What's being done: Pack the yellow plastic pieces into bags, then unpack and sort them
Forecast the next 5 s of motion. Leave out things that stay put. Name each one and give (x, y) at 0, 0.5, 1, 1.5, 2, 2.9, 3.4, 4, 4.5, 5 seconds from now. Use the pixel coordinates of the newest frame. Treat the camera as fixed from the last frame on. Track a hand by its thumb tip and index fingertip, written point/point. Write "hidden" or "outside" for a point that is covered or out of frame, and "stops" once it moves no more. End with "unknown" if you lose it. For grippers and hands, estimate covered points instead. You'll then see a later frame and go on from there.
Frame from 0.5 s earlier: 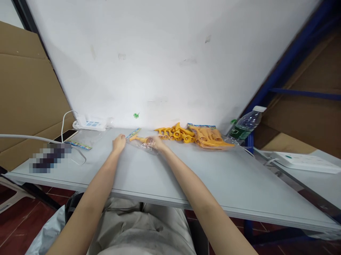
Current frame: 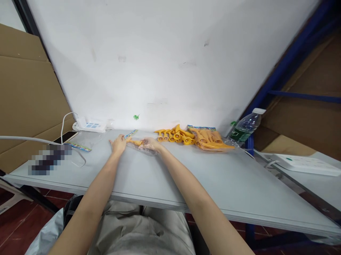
clear plastic bag with colorful header: (139, 142) (130, 141) (128, 140) (128, 140) (130, 141) (141, 146) (142, 144) (132, 141) (130, 142) (130, 143)
yellow plastic piece: (135, 142) (127, 143) (126, 141) (125, 141) (126, 141) (140, 148) (139, 147) (129, 144) (128, 144) (129, 147)
yellow plastic piece: (160, 135) (160, 132) (158, 135) (156, 132) (144, 143) (145, 139) (143, 138) (128, 136) stops
yellow plastic piece: hidden hidden hidden hidden hidden hidden (166, 135) (158, 141) (158, 137) (150, 144)
left hand: (122, 138)/(126, 137) (124, 140)/(125, 138) (122, 140)/(125, 142) (122, 140)/(124, 141) (123, 139)/(126, 141) (138, 145)/(142, 147) (134, 142)/(136, 139) (123, 140)/(124, 139) (122, 141)/(121, 138) (124, 141)/(126, 137)
right hand: (139, 148)/(139, 144) (159, 137)/(155, 134) (159, 140)/(160, 136) (158, 133)/(159, 131) (148, 144)/(148, 139) (148, 142)/(150, 140) (152, 140)/(152, 139) (159, 138)/(155, 136) (161, 141)/(159, 140) (156, 146)/(153, 147)

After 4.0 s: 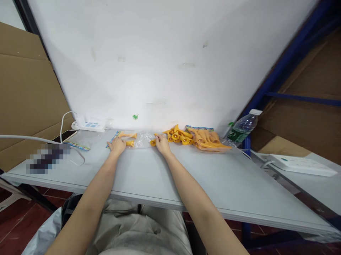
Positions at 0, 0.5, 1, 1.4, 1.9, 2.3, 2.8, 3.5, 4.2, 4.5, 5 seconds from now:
clear plastic bag with colorful header: (131, 140) (129, 141) (129, 143) (130, 143) (135, 147) (134, 147) (135, 146) (136, 145) (131, 141) stops
yellow plastic piece: (128, 144) (127, 144) (128, 146) (129, 147) (134, 151) (134, 152) (134, 151) (134, 149) hidden hidden hidden
yellow plastic piece: (127, 135) (127, 135) (128, 137) (129, 137) (136, 140) (136, 142) (135, 142) (135, 141) hidden hidden hidden
yellow plastic piece: (157, 141) (156, 137) (149, 143) (151, 141) (149, 141) (150, 141) (141, 141) (141, 141) hidden hidden hidden
yellow plastic piece: hidden hidden hidden hidden hidden hidden hidden (169, 135) (167, 132) (168, 132) (159, 139)
left hand: (122, 140)/(123, 138) (121, 140)/(120, 138) (123, 141)/(125, 137) (125, 141)/(126, 136) (132, 144)/(134, 139) (131, 143)/(133, 141) (125, 138)/(128, 133) (128, 140)/(130, 138) (128, 140)/(127, 137) stops
right hand: (158, 138)/(154, 136) (160, 140)/(158, 139) (154, 145)/(152, 147) (157, 144)/(155, 145) (155, 143)/(152, 143) (157, 142)/(154, 143) (148, 145)/(145, 139) (147, 144)/(148, 141) (166, 139)/(164, 133) (170, 141)/(167, 134) (161, 140)/(158, 136)

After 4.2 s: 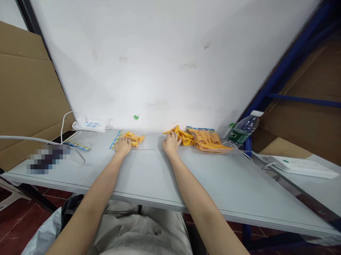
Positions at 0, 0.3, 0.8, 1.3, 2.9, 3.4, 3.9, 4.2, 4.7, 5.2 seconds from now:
yellow plastic piece: (168, 133) (169, 133) (160, 140) (155, 143) (148, 141) (147, 144) (144, 144) hidden hidden hidden
right hand: (167, 140)/(165, 134) (171, 141)/(168, 135) (162, 140)/(159, 137) (161, 144)/(157, 142) (152, 143)/(149, 142) (149, 147)/(146, 149) (151, 142)/(149, 143) (150, 144)/(148, 145) (163, 139)/(159, 135) (171, 141)/(172, 132)

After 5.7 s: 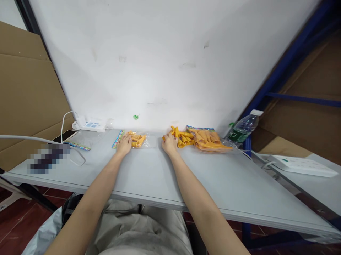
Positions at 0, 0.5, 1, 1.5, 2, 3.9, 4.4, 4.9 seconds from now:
clear plastic bag with colorful header: (134, 140) (134, 140) (134, 140) (132, 140) (133, 140) (139, 143) (140, 142) (142, 148)
yellow plastic piece: (166, 138) (159, 140) (158, 138) (155, 141) (153, 138) (144, 141) hidden hidden
right hand: (165, 141)/(163, 137) (161, 142)/(156, 136) (163, 143)/(158, 136) (156, 143)/(155, 140) (159, 140)/(157, 140) (149, 141)/(152, 143) (155, 140)/(154, 142) (159, 136)/(161, 135)

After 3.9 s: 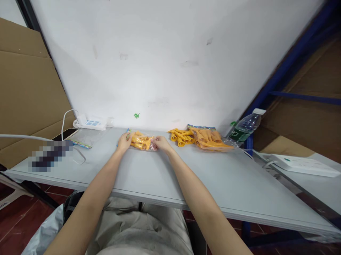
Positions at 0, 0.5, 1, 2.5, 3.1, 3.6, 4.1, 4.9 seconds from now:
clear plastic bag with colorful header: (140, 142) (141, 141) (143, 147) (142, 153) (143, 156) (143, 156) (143, 157) (151, 151)
left hand: (131, 137)/(131, 133) (129, 137)/(132, 138) (127, 134)/(130, 137) (130, 136)/(129, 139) (133, 138)/(130, 138) (131, 140)/(131, 141) (136, 139)/(134, 137) (132, 133)/(131, 132)
right hand: (150, 140)/(152, 142) (156, 139)/(155, 141) (160, 135)/(162, 134) (154, 140)/(157, 140) (155, 140)/(154, 138) (158, 142)/(156, 143) (150, 145)/(151, 140) (155, 136)/(153, 140)

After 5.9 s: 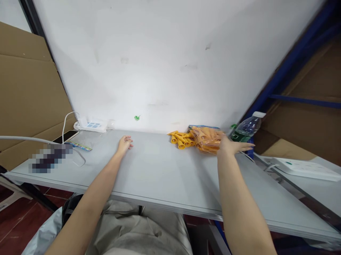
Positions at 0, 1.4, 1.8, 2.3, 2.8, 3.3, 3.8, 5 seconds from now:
clear plastic bag with colorful header: (88, 140) (91, 140) (99, 137) (133, 133) (127, 136) (127, 136) (132, 137) (128, 137)
yellow plastic piece: hidden hidden hidden (173, 135) (171, 135) (162, 142) (163, 136) (157, 145)
left hand: (131, 140)/(131, 137) (116, 138)/(110, 131) (116, 141)/(110, 138) (137, 145)/(137, 142) (132, 143)/(129, 142) (134, 144)/(130, 143) (137, 146)/(136, 144) (145, 141)/(143, 141)

